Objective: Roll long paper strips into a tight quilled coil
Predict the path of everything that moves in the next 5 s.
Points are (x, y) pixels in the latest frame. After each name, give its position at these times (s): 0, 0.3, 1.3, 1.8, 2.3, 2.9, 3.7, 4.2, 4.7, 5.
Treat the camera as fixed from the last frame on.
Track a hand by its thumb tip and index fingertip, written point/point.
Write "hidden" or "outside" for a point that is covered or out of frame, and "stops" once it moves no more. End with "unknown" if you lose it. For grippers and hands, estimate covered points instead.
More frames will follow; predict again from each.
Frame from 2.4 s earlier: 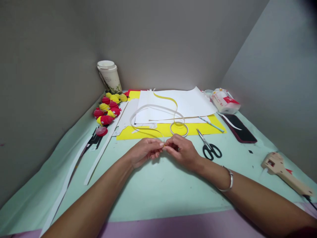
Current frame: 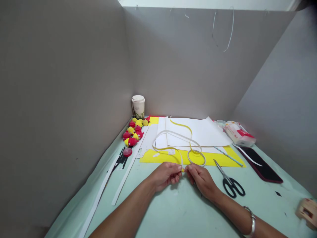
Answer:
right hand: (189, 167)/(188, 176) (188, 166)/(189, 178) (185, 171)/(186, 165) (185, 172)/(186, 171) (186, 172)/(185, 170) (186, 173)/(185, 172) stops

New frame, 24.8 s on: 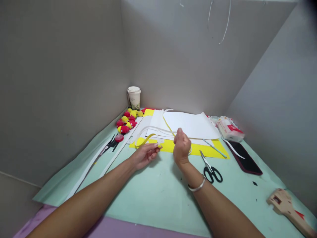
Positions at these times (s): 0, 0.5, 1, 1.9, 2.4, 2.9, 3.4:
right hand: (181, 130)/(179, 143) (160, 145)/(162, 144) (159, 145)/(159, 145) (158, 145)/(158, 145) (160, 145)/(160, 146) stops

